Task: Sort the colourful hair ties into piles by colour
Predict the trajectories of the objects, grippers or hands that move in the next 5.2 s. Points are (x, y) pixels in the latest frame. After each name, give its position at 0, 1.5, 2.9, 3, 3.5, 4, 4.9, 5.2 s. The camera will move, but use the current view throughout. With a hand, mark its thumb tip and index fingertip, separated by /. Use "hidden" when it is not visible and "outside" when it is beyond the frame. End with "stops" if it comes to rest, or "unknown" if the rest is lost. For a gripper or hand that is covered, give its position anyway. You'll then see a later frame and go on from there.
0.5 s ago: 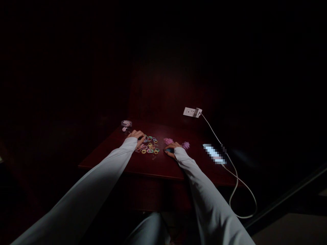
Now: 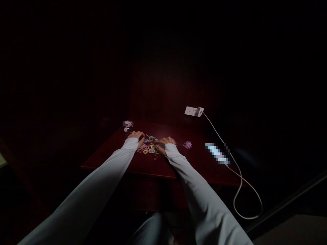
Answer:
left hand: (143, 138)/(144, 138) (142, 142)/(145, 140) (142, 141)/(145, 141) (141, 140)/(145, 141) (148, 141)/(150, 141) stops
right hand: (155, 146)/(154, 142) (147, 143)/(146, 142) (145, 142)/(145, 142) (147, 142)/(147, 142) (158, 143)/(158, 144) (155, 144)/(154, 144) (153, 142)/(153, 142) (153, 140)/(153, 142)

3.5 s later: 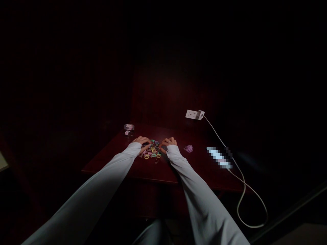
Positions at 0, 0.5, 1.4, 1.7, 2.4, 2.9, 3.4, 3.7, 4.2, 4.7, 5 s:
purple hair tie: hidden hidden (154, 145) (154, 145) (170, 146) (186, 148) hidden hidden hidden hidden hidden
left hand: (149, 144)/(151, 144) (150, 147)/(150, 148) (151, 145)/(151, 146) (151, 146)/(151, 146) (150, 142)/(151, 143) (149, 141)/(150, 143) (145, 136)/(145, 140) (140, 134)/(139, 139) (143, 137)/(141, 141) (145, 139)/(144, 143) (145, 140)/(145, 141)
right hand: (159, 147)/(159, 147) (156, 147)/(155, 147) (154, 145)/(154, 145) (154, 143)/(154, 146) (171, 145)/(171, 147) (176, 149)/(177, 151) (163, 150)/(162, 151) (155, 152)/(155, 157) (154, 149)/(153, 152) (159, 148)/(160, 146) (154, 150)/(153, 148)

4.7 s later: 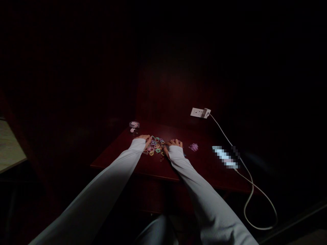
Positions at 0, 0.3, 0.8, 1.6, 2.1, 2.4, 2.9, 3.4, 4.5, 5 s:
left hand: (150, 137)/(149, 141) (150, 138)/(150, 139) (152, 143)/(154, 142) (144, 132)/(147, 136) (141, 127)/(147, 137) stops
right hand: (164, 146)/(164, 144) (159, 148)/(158, 146) (164, 147)/(162, 145) (153, 151)/(151, 145) (144, 153)/(142, 147) (149, 150)/(148, 145) (150, 152)/(147, 147) stops

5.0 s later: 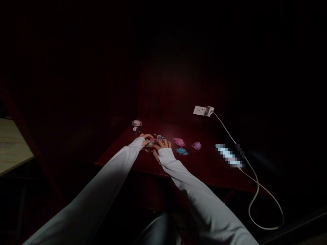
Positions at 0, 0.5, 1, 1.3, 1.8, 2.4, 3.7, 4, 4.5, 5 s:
right hand: (154, 150)/(150, 147) (152, 151)/(154, 148) (154, 150)/(154, 149) (151, 150)/(155, 147) (152, 146)/(153, 144) (154, 145)/(157, 145) (150, 150)/(152, 148) stops

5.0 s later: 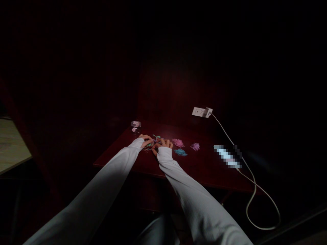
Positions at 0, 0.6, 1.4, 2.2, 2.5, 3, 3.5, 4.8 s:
purple hair tie: hidden hidden hidden (155, 144) (155, 144) (184, 143) (193, 146) hidden
left hand: (152, 140)/(152, 142) (152, 140)/(152, 142) (152, 140)/(152, 143) (154, 141)/(151, 147) (154, 141)/(152, 146) (149, 134)/(151, 143) (150, 134)/(151, 143) (144, 141)/(137, 143)
right hand: (152, 149)/(153, 148) (152, 148)/(153, 148) (152, 147)/(154, 148) (155, 144)/(157, 145) (154, 145)/(156, 147) (184, 143)/(183, 145) (184, 148)/(183, 150) (167, 146)/(166, 146)

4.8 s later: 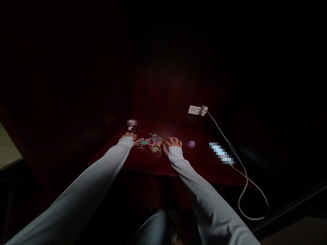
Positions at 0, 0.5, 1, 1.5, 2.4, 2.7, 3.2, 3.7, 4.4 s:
pinkish purple hair tie: hidden hidden hidden hidden (154, 142) (155, 142) (153, 142) (172, 139) (177, 141)
left hand: (140, 140)/(133, 141) (138, 140)/(134, 141) (139, 138)/(137, 140) (152, 136)/(148, 141) (154, 140)/(152, 144) unknown
right hand: (164, 144)/(163, 143) (163, 144)/(162, 143) (163, 145)/(162, 144) (158, 143)/(156, 142) (156, 141)/(155, 143) (156, 140)/(156, 144) (155, 141)/(153, 143) (174, 138)/(174, 140) (177, 140)/(176, 143)

